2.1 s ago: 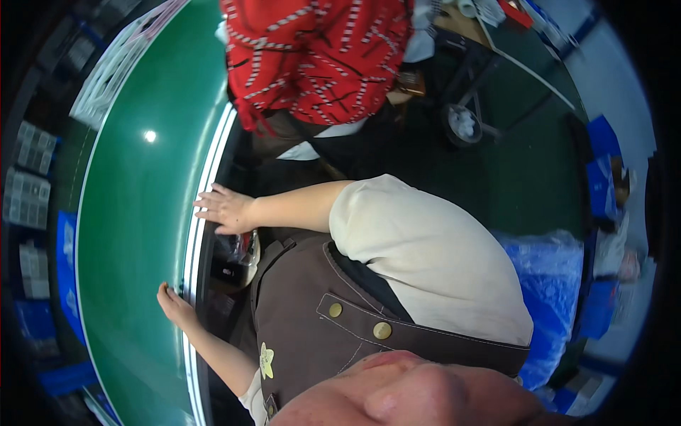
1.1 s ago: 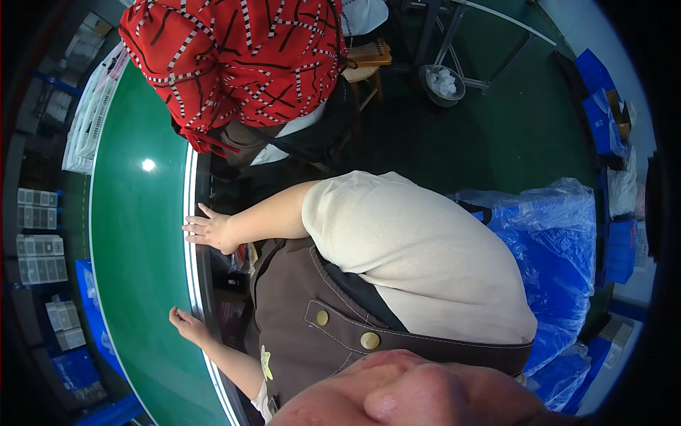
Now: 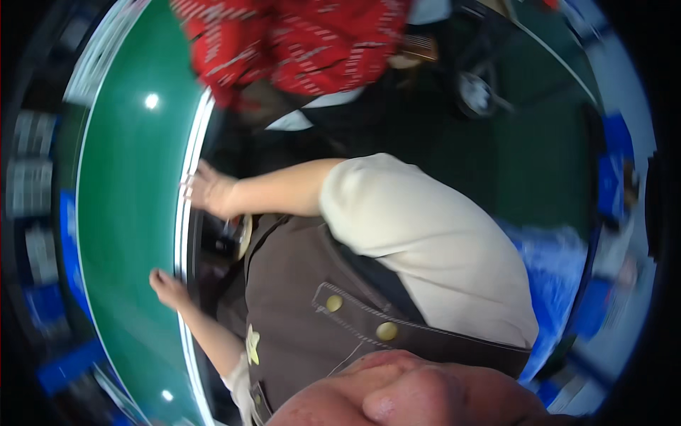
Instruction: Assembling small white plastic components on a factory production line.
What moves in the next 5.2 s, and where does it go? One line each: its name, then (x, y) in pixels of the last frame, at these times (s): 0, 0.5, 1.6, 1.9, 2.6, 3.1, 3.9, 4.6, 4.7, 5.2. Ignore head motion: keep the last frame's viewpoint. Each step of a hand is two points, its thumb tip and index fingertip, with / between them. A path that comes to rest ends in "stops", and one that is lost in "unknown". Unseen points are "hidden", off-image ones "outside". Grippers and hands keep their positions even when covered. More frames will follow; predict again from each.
white plastic toy toilet: hidden (175, 416) (175, 416) (175, 416) (175, 416) (175, 416) (179, 407) (142, 372) (135, 360) (146, 300)
left hand: (161, 271)/(156, 269) (161, 254)/(158, 253) (167, 293)/(159, 292) (228, 303)/(223, 300) (205, 308)/(198, 305) (163, 342)/(165, 336) (182, 411)/(181, 418) (149, 367)/(148, 367) (143, 341)/(140, 339) (160, 254)/(148, 257)
right hand: (211, 206)/(184, 197) (224, 185)/(189, 174) (231, 188)/(194, 181) (223, 199)/(189, 187) (182, 263)/(165, 259) (186, 260)/(173, 258) (189, 259)/(173, 257) (186, 252)/(168, 250) (185, 252)/(164, 250) (178, 265)/(140, 244)

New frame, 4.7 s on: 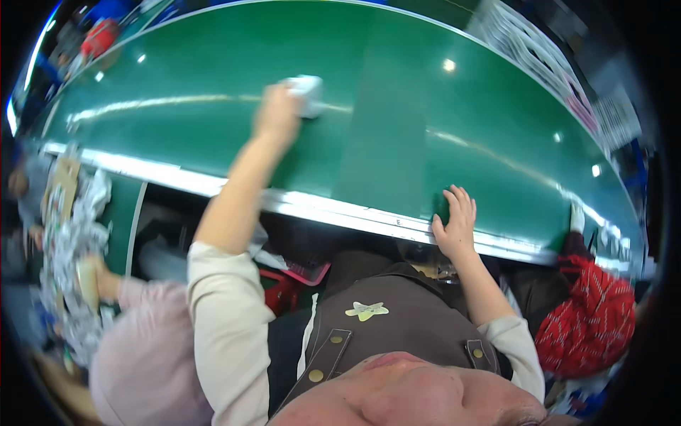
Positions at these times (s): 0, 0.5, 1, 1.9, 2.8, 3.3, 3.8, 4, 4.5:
white plastic toy toilet: (304, 95) (457, 214) (462, 234) (466, 205) (485, 212) (493, 218) (503, 220) (505, 221) (527, 223)
black and gold battery: hidden hidden hidden hidden (377, 175) (460, 194) (470, 197) (467, 200) (459, 205)
left hand: (295, 96)/(290, 86) (458, 202)/(453, 180) (422, 193)/(421, 174) (383, 183)/(394, 174) (377, 178)/(373, 173) (457, 202)/(461, 193) (464, 206)/(469, 196) (459, 210)/(470, 208) (451, 202)/(464, 202)
right hand: (439, 220)/(446, 193) (430, 210)/(471, 178) (440, 196)/(470, 172) (476, 183)/(466, 175) (480, 188)/(458, 175) (479, 192)/(461, 182) (475, 195)/(456, 183) (465, 191)/(447, 183) (470, 189)/(451, 179)

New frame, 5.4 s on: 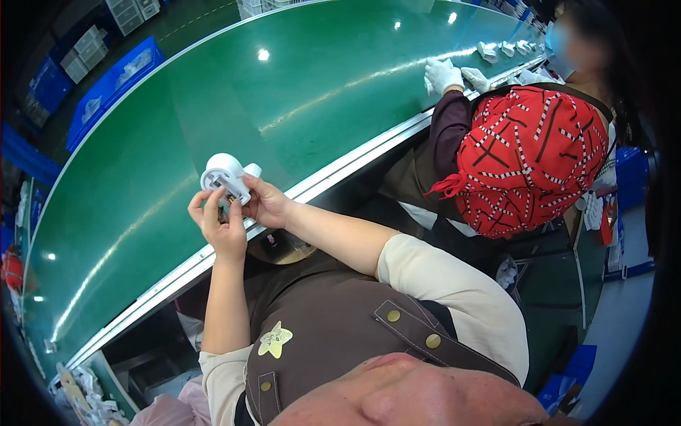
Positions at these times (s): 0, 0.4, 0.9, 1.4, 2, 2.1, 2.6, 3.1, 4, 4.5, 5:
black and gold battery: (229, 198) (225, 187) (225, 188) (224, 193) (226, 191) (226, 189) (231, 182) (229, 182) hidden hidden hidden
left hand: (235, 202)/(224, 188) (235, 195)/(207, 179) (229, 201)/(212, 179) (230, 208)/(213, 192) (224, 213)/(223, 207) (223, 212)/(222, 205) (221, 200)/(219, 192) (222, 207)/(221, 195) (231, 194)/(221, 188) (237, 203)/(226, 186) (261, 220)/(233, 194)

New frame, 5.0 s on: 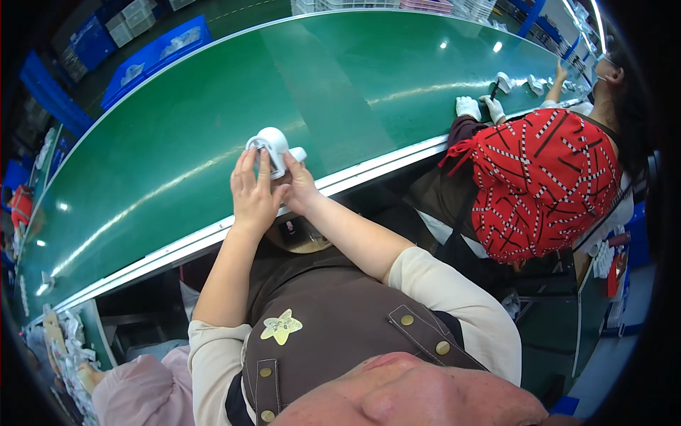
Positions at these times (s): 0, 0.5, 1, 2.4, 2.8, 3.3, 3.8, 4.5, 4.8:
white plastic toy toilet: (272, 151) (362, 126) (547, 259) (312, 139) (343, 127) (335, 135) (284, 150) (294, 164) (289, 174)
left hand: (283, 187)/(266, 152) (278, 202)/(268, 178) (278, 200)/(269, 186) (276, 197)/(272, 184) (311, 174)/(326, 160) (271, 170)/(272, 164) (234, 159)/(242, 162) (287, 174)/(278, 167) (285, 175)/(270, 157)
right hand: (287, 151)/(274, 149) (396, 133)/(367, 117) (541, 239)/(521, 231) (328, 133)/(354, 109) (369, 124)/(367, 120) (354, 130)/(359, 123) (291, 151)/(309, 134) (320, 152)/(316, 146) (322, 155)/(313, 150)

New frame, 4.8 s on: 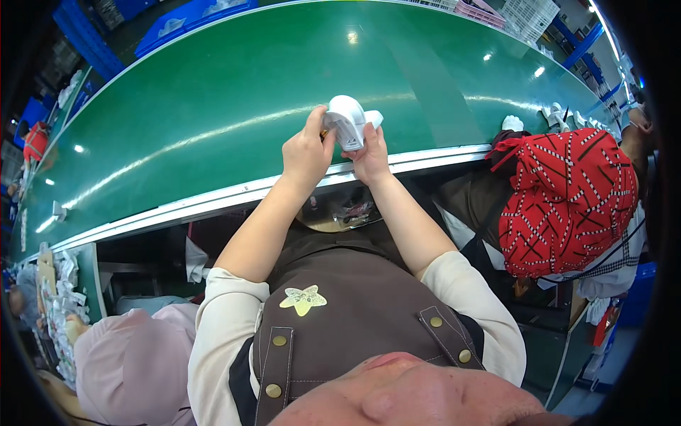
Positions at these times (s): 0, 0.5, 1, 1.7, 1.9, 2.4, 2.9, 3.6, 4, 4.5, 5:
white plastic toy toilet: (349, 121) (340, 116) (340, 105) (362, 101) (411, 100) stops
left hand: (333, 131)/(322, 109) (318, 124)/(311, 108) (297, 132)/(295, 120) (301, 136)/(299, 125) (304, 140)/(299, 110) (306, 144)/(302, 110) (305, 142)/(298, 107) (306, 138)/(305, 110) (305, 136)/(304, 130) (304, 131)/(303, 130) (301, 136)/(300, 136)
right hand: (374, 122)/(363, 118) (354, 121)/(360, 114) (338, 125)/(360, 98) (350, 124)/(374, 101) (301, 143)/(303, 125) (299, 144)/(305, 140) (298, 146)/(305, 141) (303, 136)/(305, 136) (310, 129)/(313, 132) (310, 133)/(311, 130) (309, 139)/(309, 134)

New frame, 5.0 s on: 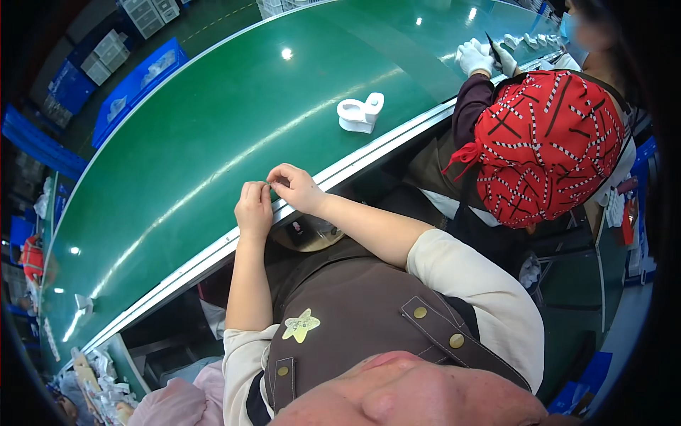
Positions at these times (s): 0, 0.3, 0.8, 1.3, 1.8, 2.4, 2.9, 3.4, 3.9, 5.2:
white plastic toy toilet: (83, 304) (83, 304) (83, 304) (83, 304) (83, 304) (83, 304) (84, 298) (89, 294) (91, 261) (235, 180)
left hand: (266, 186)/(265, 186) (278, 187)/(276, 175) (278, 180)/(273, 176) (268, 174)/(265, 162) (219, 197)/(218, 194) (105, 276)/(103, 274) (93, 299)/(87, 311) (92, 293)/(90, 304) (101, 252)/(99, 260) (258, 177)/(252, 162)
right hand: (274, 186)/(272, 181) (277, 177)/(276, 170) (279, 170)/(276, 160) (280, 165)/(276, 155) (275, 184)/(271, 177) (277, 194)/(270, 192) (281, 193)/(273, 191) (285, 194)/(277, 192) (279, 193)/(270, 189) (266, 158)/(267, 137)

